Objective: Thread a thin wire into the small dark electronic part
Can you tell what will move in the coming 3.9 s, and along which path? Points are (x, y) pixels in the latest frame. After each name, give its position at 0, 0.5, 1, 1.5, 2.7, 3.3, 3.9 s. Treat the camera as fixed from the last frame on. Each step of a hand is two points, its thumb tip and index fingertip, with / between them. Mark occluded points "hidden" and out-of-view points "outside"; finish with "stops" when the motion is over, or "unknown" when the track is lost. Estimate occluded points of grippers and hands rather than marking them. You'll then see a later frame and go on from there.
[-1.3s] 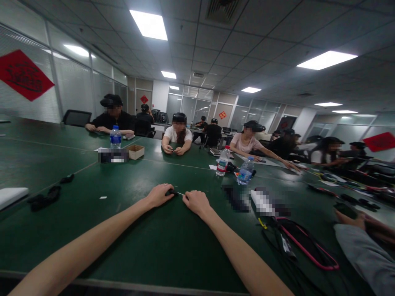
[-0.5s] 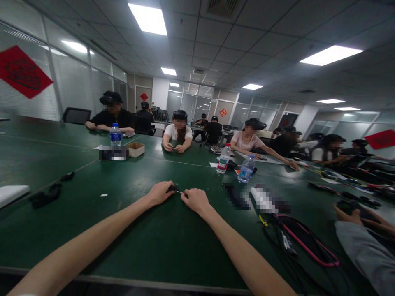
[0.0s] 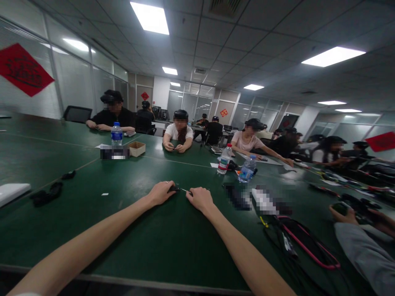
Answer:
thin metal tool with black handle: (188, 192) (186, 193) (186, 194) (183, 196) (180, 196) (182, 196) (183, 195)
right hand: (187, 191)/(191, 195) (185, 192)/(190, 195) (185, 194)/(190, 196) (181, 195)/(186, 198) (177, 197)/(182, 198) (180, 195)/(185, 198) (181, 194)/(186, 197)

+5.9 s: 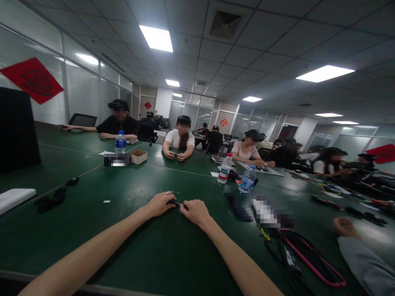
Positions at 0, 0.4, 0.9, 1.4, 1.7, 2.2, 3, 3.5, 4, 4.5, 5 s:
left hand: (176, 204)/(176, 201) (176, 203)/(176, 200) (175, 203)/(176, 200) (175, 203)/(175, 200) (175, 202)/(175, 200) (175, 203)/(175, 200) (173, 202)/(176, 199) (171, 201)/(174, 193) (130, 166)/(123, 162) (128, 165)/(119, 160) (123, 165)/(114, 160)
right hand: (182, 204)/(186, 208) (183, 203)/(188, 208) (183, 204)/(188, 207) (182, 203)/(188, 208) (183, 203)/(188, 207) (182, 203)/(188, 207) (181, 203)/(186, 200) (178, 201)/(179, 198) (178, 198)/(178, 197) stops

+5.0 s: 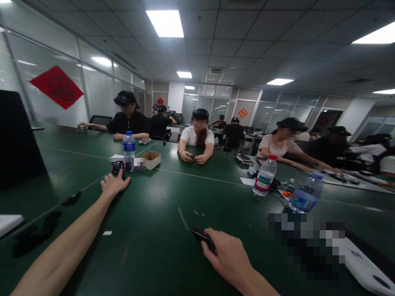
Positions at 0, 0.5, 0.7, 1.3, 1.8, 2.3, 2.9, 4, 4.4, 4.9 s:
left hand: (130, 176)/(120, 170) (129, 179)/(121, 172) (129, 184)/(122, 177) (144, 195)/(139, 190) (190, 224)/(193, 216) (197, 242)/(203, 234) (200, 242)/(204, 231) (202, 245)/(202, 235) (201, 244)/(203, 232) (199, 241)/(203, 228)
right hand: (205, 241)/(205, 237) (205, 242)/(205, 237) (204, 244)/(204, 239) (205, 248)/(207, 240) (205, 247)/(207, 240) (208, 247)/(207, 235) (207, 246)/(210, 233) (210, 250)/(217, 247) stops

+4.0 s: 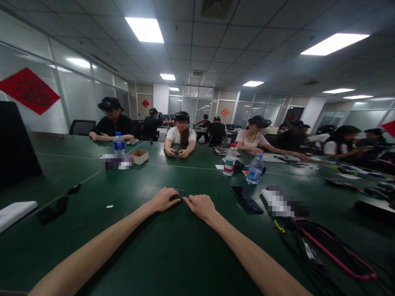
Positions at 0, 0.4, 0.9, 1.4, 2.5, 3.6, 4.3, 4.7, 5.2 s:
thin metal tool with black handle: (186, 199) (186, 200) (185, 200) (185, 200) (185, 199) (185, 199) (193, 193) (193, 194) hidden
left hand: (180, 199)/(181, 196) (180, 199)/(182, 194) (179, 198)/(182, 192) (178, 198)/(181, 192) (178, 198)/(178, 196) (178, 197)/(176, 196) (182, 200)/(180, 198) (182, 200)/(180, 198) (190, 216)/(197, 210)
right hand: (184, 199)/(191, 201) (184, 199)/(190, 202) (183, 200)/(190, 202) (183, 200)/(189, 203) (183, 199)/(190, 203) (183, 199)/(190, 202) (192, 193)/(198, 198) (192, 194)/(196, 198) (190, 198)/(192, 200)

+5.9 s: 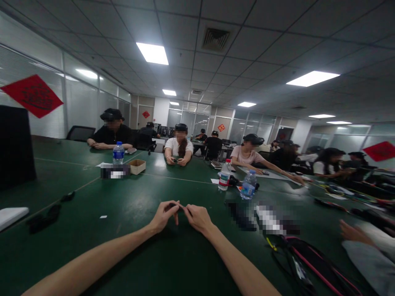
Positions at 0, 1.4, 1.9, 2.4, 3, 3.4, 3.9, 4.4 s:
left hand: (179, 206)/(183, 207) (171, 197)/(174, 202) stops
right hand: (185, 208)/(188, 212) (180, 215)/(185, 218) stops

